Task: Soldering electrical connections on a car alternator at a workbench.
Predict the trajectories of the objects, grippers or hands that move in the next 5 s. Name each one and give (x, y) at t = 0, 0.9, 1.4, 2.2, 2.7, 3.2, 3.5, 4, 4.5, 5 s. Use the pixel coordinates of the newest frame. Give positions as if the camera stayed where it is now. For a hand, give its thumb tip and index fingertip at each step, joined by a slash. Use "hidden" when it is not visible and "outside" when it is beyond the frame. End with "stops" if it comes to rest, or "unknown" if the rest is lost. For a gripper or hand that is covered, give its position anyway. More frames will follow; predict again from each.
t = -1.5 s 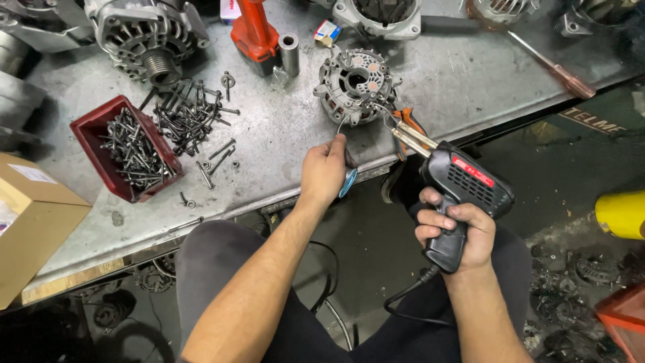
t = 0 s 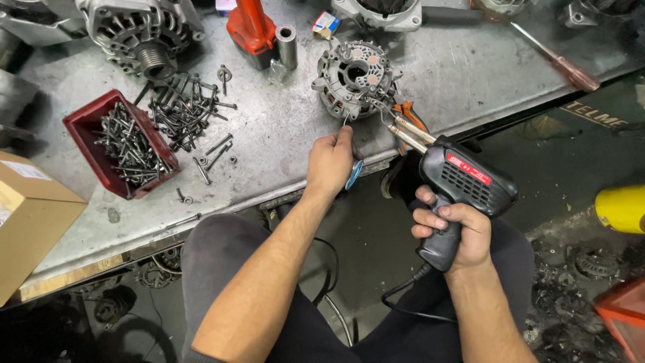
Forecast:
black soldering gun with red label: (459, 184) (462, 184) (462, 184) (548, 191) (537, 179) (473, 184) (474, 187) (468, 186) stops
blue spool of solder wire: (352, 174) (347, 185) (349, 187) (397, 277) (388, 269) (346, 184) (354, 177) (368, 182) stops
left hand: (348, 130)/(360, 157) (345, 140)/(356, 167) (345, 143)/(357, 171) (427, 270)/(433, 266) (419, 263)/(421, 259) (351, 170)/(349, 157) (372, 172)/(355, 149) (368, 153)/(371, 140) (360, 155)/(366, 145) (360, 155)/(366, 147)
right hand: (449, 217)/(437, 191) (460, 211)/(447, 191) (454, 214)/(442, 190) (559, 197)/(544, 159) (547, 185)/(520, 146) (474, 202)/(465, 188) (475, 212)/(464, 195) (463, 212)/(451, 192) (458, 213)/(447, 192) (457, 214)/(446, 192)

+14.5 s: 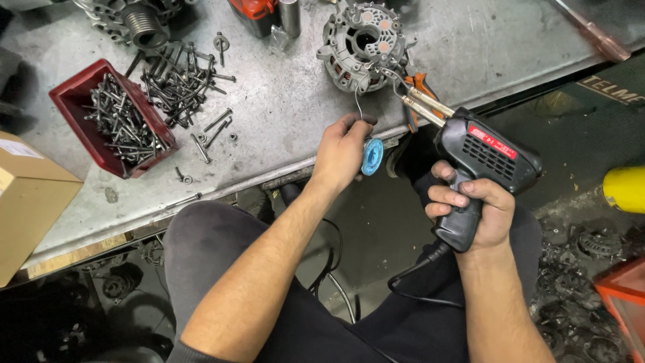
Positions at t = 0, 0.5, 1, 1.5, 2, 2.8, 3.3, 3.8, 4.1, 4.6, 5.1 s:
black soldering gun with red label: (482, 157) (484, 158) (517, 161) (558, 152) (565, 154) (575, 154) (583, 156) (557, 155) (554, 152) (584, 180) (552, 81)
blue spool of solder wire: (371, 156) (372, 155) (363, 151) (332, 116) (289, 119) (287, 124) stops
left hand: (368, 129)/(374, 127) (369, 126)/(375, 125) (361, 118)/(364, 129) (354, 130)/(326, 104) (310, 122)/(269, 111) (418, 106)/(388, 70) (422, 128)/(422, 115) (365, 199)/(359, 183) (360, 207)/(355, 187) (362, 218)/(355, 193) (362, 217)/(358, 189)
right hand: (469, 192)/(457, 167) (473, 193)/(453, 159) (508, 191)/(466, 143) (550, 186)/(526, 145) (553, 188)/(530, 146) (561, 191)/(537, 139) (569, 184)/(523, 128) (551, 171)/(517, 131) (542, 178)/(522, 136) (566, 236)/(538, 144) (508, 108)/(549, 66)

